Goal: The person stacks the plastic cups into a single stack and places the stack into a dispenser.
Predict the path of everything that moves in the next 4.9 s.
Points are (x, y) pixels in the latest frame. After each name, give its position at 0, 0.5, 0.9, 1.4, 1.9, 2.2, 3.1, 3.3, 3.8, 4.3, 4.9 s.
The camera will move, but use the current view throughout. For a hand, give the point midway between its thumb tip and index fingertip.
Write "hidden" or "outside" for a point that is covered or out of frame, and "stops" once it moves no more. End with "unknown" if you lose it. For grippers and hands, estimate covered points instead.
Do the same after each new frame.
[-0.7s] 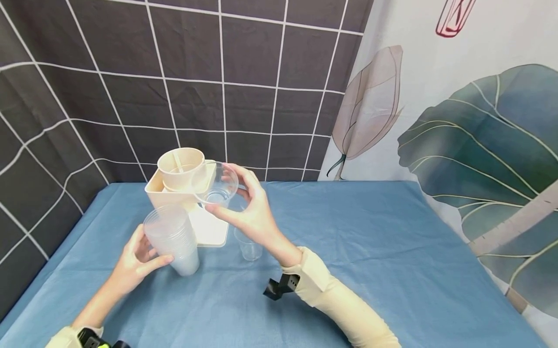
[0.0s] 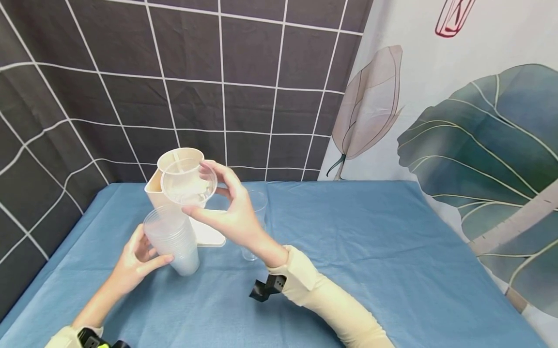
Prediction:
clear plastic cup: (188, 189) (171, 196) (165, 201) (164, 211) (163, 218) (164, 224) (168, 229) (168, 229) (167, 229) hidden hidden
right hand: (197, 185) (178, 193) (174, 196) (172, 203) (168, 208) (170, 213) (171, 218) (172, 218) (174, 220) (195, 216) (223, 216)

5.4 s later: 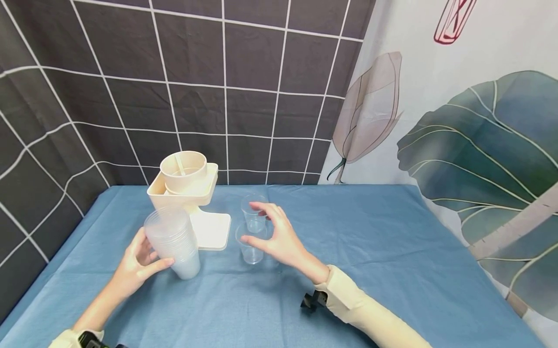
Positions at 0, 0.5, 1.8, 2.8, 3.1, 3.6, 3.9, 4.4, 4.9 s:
clear plastic cup: (251, 246) (251, 246) (251, 241) (250, 240) (249, 237) (244, 231) (240, 226) (237, 212) (231, 205)
right hand: (248, 222) (259, 226) (256, 235) (254, 233) (251, 231) (246, 224) (242, 218) (239, 204) (232, 196)

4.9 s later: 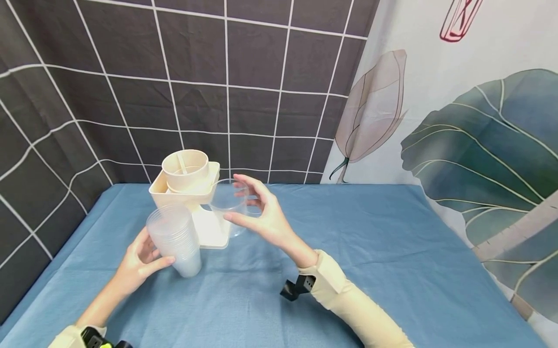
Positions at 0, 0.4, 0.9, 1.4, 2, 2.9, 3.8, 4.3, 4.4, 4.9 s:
clear plastic cup: (229, 207) (223, 198) (210, 192) (193, 192) (175, 194) (168, 207) (167, 221) (168, 227) stops
right hand: (234, 195) (231, 189) (219, 184) (204, 183) (186, 189) (177, 198) (173, 211) (175, 214) stops

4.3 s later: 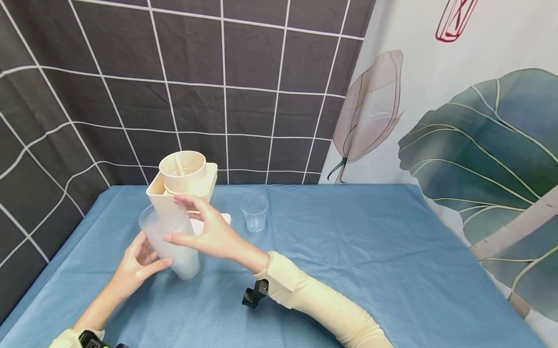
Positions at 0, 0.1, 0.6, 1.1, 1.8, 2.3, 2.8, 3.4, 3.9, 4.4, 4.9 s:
right hand: (172, 216) (173, 216) (175, 217) (176, 218) (200, 221) (227, 213) (248, 202) (258, 198) (259, 202) stops

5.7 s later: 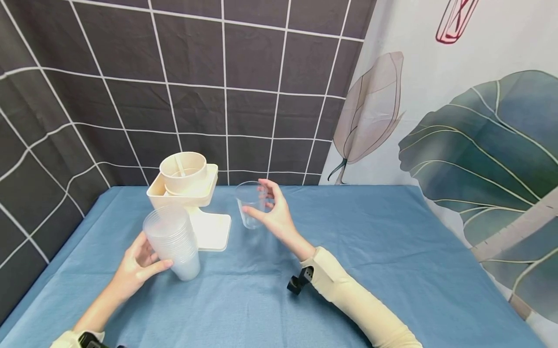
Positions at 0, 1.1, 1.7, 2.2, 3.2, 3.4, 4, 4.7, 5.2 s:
clear plastic cup: (251, 204) (236, 192) (216, 190) (189, 192) (164, 211) (164, 215) (165, 224) (166, 229) hidden
right hand: (254, 193) (238, 181) (224, 186) (201, 188) (173, 204) (173, 207) (173, 213) (176, 225) (187, 243)

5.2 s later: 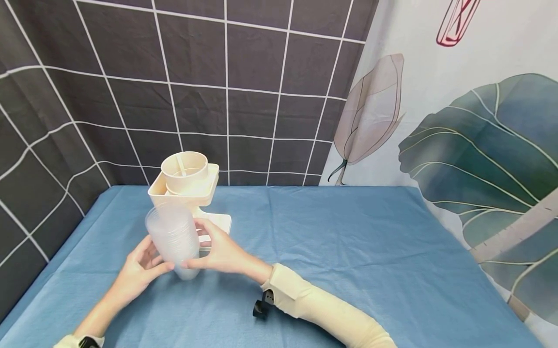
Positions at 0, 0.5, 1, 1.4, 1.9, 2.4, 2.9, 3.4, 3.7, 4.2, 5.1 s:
stack of translucent plastic cups: (175, 241) (176, 241) (177, 237) (173, 215) (166, 178) (166, 131) (163, 104) (176, 121) (178, 131) (179, 137) (180, 149)
left hand: (173, 246) (176, 249) (176, 249) (171, 237) (166, 206) (165, 159) (163, 130) (170, 139) (172, 147) (171, 155) (172, 159)
right hand: (188, 242) (191, 248) (193, 242) (190, 228) (191, 193) (192, 149) (190, 123) (196, 134) (197, 144) (198, 150) (200, 161)

